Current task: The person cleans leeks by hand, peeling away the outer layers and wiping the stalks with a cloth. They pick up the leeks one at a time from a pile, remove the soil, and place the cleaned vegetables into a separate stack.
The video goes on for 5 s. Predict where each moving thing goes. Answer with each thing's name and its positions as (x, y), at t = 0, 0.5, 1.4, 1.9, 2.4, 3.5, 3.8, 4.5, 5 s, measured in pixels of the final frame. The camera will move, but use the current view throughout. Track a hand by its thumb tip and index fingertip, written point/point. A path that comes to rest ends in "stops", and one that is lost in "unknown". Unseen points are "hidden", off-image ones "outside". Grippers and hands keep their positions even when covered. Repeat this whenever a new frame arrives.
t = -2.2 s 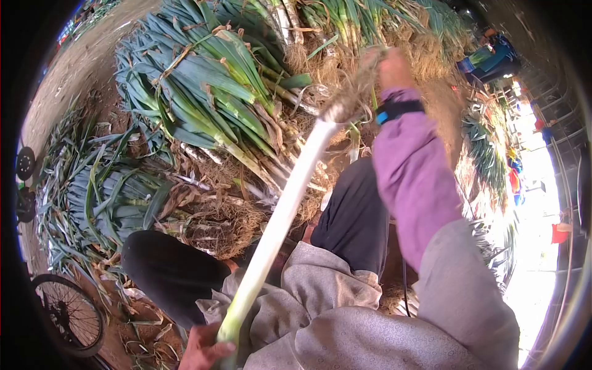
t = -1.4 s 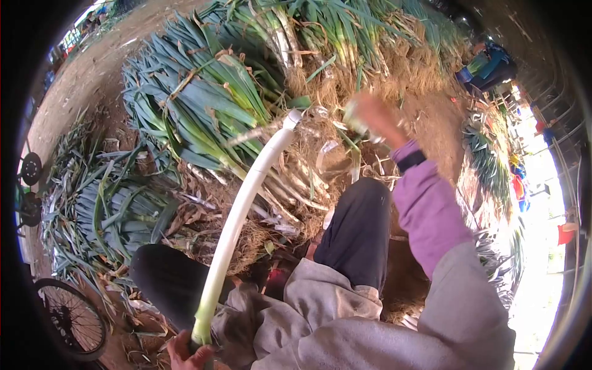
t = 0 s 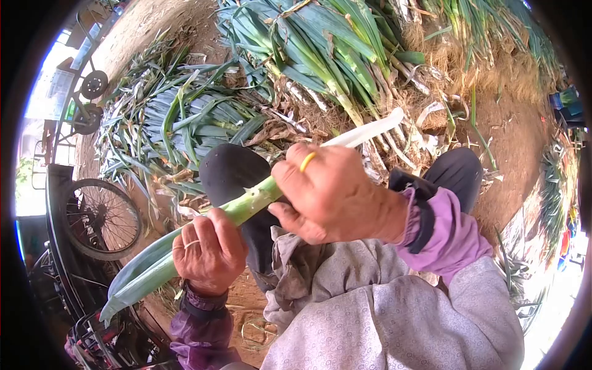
leek with long white stalk: (266, 192) (268, 198) (266, 202) (264, 200) (282, 194) (267, 136) (298, 124) (270, 112) (352, 183)
white strip of leek peel: hidden hidden hidden hidden hidden hidden hidden (386, 76) (460, 92)
left hand: (220, 218)/(210, 207) (245, 223)/(229, 207) (256, 223)/(238, 218) (246, 221)/(231, 219) (253, 221)/(242, 213) (241, 187)/(211, 188) (254, 192)/(222, 176) (240, 201)/(209, 207) (271, 263)/(248, 243)
right hand: (288, 197)/(291, 172) (303, 199)/(303, 189) (304, 197)/(308, 185) (296, 191)/(300, 179) (309, 177)/(313, 171) (302, 128)/(295, 152) (316, 121)/(301, 137) (409, 106)/(399, 114) (492, 85)/(480, 78)

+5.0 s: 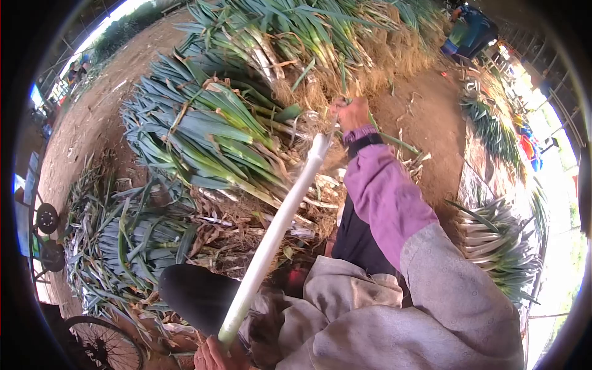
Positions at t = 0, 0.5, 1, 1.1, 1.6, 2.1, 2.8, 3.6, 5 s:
leek with long white stalk: (261, 264) (238, 260) (257, 286) (247, 279) (244, 290) (270, 276) (238, 263) (225, 291) hidden
white strip of leek peel: (333, 125) (286, 151) (370, 119) (352, 146) (339, 178) stops
left hand: (231, 344)/(207, 336) (240, 339)/(242, 328) (247, 365)/(248, 362) (245, 360)/(248, 357) (231, 342)/(237, 338) (250, 340)/(244, 317) (231, 334)/(211, 317) (209, 301)/(199, 292) unknown
right hand: (356, 99)/(345, 100) (295, 120)/(295, 128) (387, 69)/(386, 73) (360, 90)/(362, 90) (291, 150)/(281, 133) (331, 145)/(324, 141) (355, 131)/(348, 119) (400, 158)/(390, 137) unknown

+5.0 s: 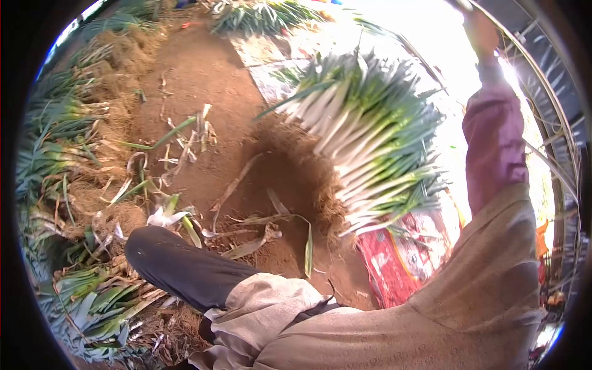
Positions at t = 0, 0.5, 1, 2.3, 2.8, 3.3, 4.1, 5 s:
thick leek with pale green stalk: hidden hidden hidden (138, 314) hidden hidden (62, 262) (89, 361)

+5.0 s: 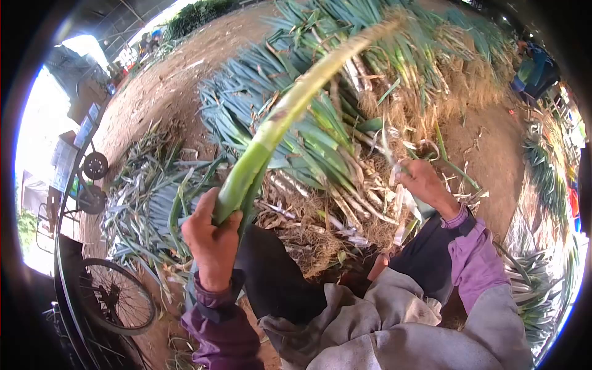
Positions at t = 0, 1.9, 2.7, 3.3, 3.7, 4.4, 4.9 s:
thick leek with pale green stalk: (270, 134) (308, 244) (278, 249) (280, 262) (280, 255) (317, 276) (285, 244)
left hand: (233, 214)/(220, 191) (269, 324)/(265, 309) (246, 291)/(235, 279) (250, 293)/(241, 281) (247, 287)/(237, 276) (249, 333)/(242, 322) (254, 319)/(249, 308)
right hand: (397, 173)/(399, 166) (387, 93)/(384, 93) (366, 178)/(361, 168) (290, 249)/(291, 245) (311, 248)/(315, 246) (453, 142)/(448, 131) (401, 202)/(404, 199)

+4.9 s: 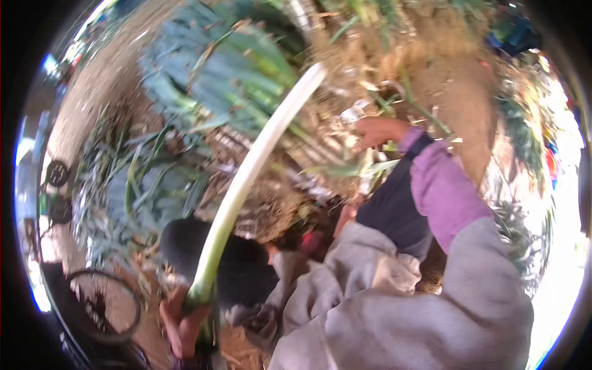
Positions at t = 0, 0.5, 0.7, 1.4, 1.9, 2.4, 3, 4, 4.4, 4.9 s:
thick leek with pale green stalk: (229, 213) (225, 233) (217, 245) (211, 224) (266, 210) (284, 213) (273, 184) (241, 230) (248, 234) (257, 194)
grey-beige wiping cloth: (257, 319) (257, 319) (257, 319) (257, 319) (274, 326) (204, 258) (194, 202) (191, 227) (204, 225) (141, 317)
left hand: (208, 309)/(201, 296) (210, 294)/(200, 285) (191, 293)/(177, 282) (171, 275)/(153, 268) (264, 321)/(253, 313) (229, 260)/(229, 251) (200, 244)/(199, 237) (206, 244)/(202, 232) (215, 254)/(205, 237) (193, 364)/(181, 353)
right hand: (362, 148)/(366, 144) (318, 165)/(318, 136) (331, 149)/(312, 108) (408, 117)/(414, 104) (423, 98)/(433, 98) (437, 114)/(438, 110) (434, 173)/(433, 165) (439, 219)/(438, 212) (438, 227)/(440, 221) (430, 244)/(430, 224)

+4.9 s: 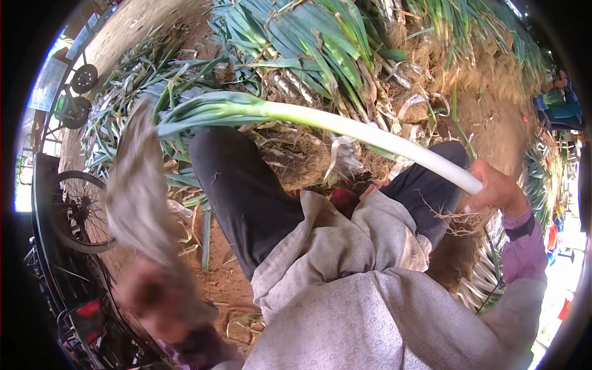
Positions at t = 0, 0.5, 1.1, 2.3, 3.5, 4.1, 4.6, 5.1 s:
thick leek with pale green stalk: (326, 121) (324, 134) (364, 142) (297, 118) (325, 136) (344, 144) (471, 135) (517, 315)
left hand: (185, 280)/(177, 259) (300, 172)/(300, 171) (295, 138)/(284, 112) (248, 138)/(243, 131) (254, 156)/(252, 142) (284, 158)/(275, 146) (488, 59)/(468, 41) (523, 256)/(525, 216)
right hand: (469, 213)/(469, 199) (475, 223)/(474, 209) (472, 214)/(476, 211) (459, 116)/(468, 79) (493, 163)/(481, 146) (491, 178)/(492, 165) (450, 215)/(452, 213) (483, 280)/(479, 283)

